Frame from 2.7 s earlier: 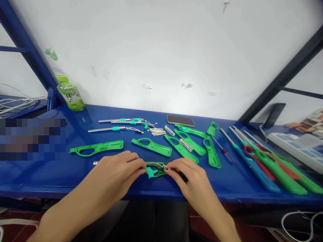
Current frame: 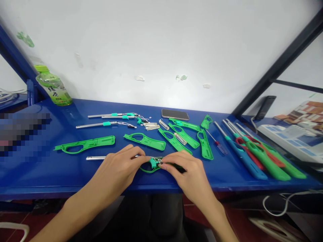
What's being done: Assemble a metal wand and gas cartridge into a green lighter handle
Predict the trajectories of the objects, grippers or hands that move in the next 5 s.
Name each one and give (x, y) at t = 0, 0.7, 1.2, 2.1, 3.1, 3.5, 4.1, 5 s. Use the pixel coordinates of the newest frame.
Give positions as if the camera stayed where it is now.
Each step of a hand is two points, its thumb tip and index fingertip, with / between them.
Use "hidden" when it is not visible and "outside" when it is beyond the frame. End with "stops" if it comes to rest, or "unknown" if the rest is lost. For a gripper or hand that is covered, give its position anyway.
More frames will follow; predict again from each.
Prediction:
metal wand with teal collar and trigger: (137, 157) (133, 158) (133, 161) (135, 160) (145, 162) stops
left hand: (139, 158)/(150, 159) (128, 156)/(133, 157) (124, 161)/(133, 163) (122, 161)/(134, 162) (140, 160)/(145, 163) (140, 160)/(147, 162) (141, 158)/(145, 164) (140, 160)/(143, 163)
right hand: (161, 164)/(159, 164) (162, 167)/(159, 165) (160, 169)/(159, 165) (160, 167)/(159, 164) (160, 157)/(155, 162) (161, 156)/(157, 160) (165, 146)/(162, 150) (193, 141)/(190, 143)

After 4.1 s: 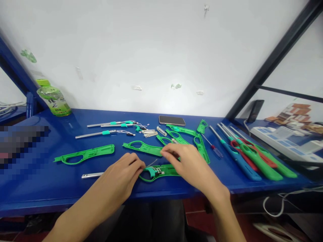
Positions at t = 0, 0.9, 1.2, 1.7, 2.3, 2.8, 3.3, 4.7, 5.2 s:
metal wand with teal collar and trigger: (146, 169) (145, 169) (132, 171) (132, 171) (123, 173) stops
clear gas cartridge: (150, 134) (150, 134) (150, 134) (150, 134) (150, 134) (149, 134) (158, 127) (143, 158) (141, 164)
small metal clip: hidden hidden hidden hidden (112, 167) (114, 167) hidden (128, 148) (131, 158)
left hand: (141, 166)/(144, 171) (140, 168)/(143, 170) (134, 161)/(137, 162) (139, 167)/(143, 166) (101, 139)/(104, 139) (112, 164)/(114, 170) (116, 161)/(117, 164) (129, 147)/(127, 151) (130, 154)/(129, 159)
right hand: (163, 152)/(161, 157) (190, 146)/(188, 149) (176, 150)/(174, 147) (158, 157)/(153, 154) (163, 141)/(158, 140) (149, 137)/(149, 132) (157, 126)/(146, 123) (140, 163)/(141, 166) (140, 165)/(139, 168)

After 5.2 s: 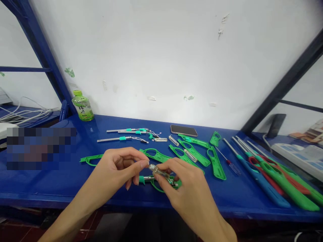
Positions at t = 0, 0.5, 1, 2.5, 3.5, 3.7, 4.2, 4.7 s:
metal wand with teal collar and trigger: (142, 179) (142, 179) (142, 179) (142, 179) (142, 179) (142, 179) (142, 179) (123, 178)
clear gas cartridge: (159, 171) (161, 170) (160, 170) (155, 170) (152, 170) (148, 168) (151, 168) (205, 154)
left hand: (149, 161)/(147, 166) (152, 159)/(149, 167) (152, 159)/(150, 168) (154, 164)/(139, 177) (152, 161)/(139, 177) (151, 157)/(139, 174) (151, 155)/(141, 174) (162, 173)/(167, 175)
right hand: (157, 172)/(157, 175) (159, 170)/(158, 172) (158, 172)/(158, 173) (158, 174)/(150, 169) (157, 175)/(147, 167) (158, 175)/(147, 163) (161, 174)/(149, 165) (195, 153)/(197, 156)

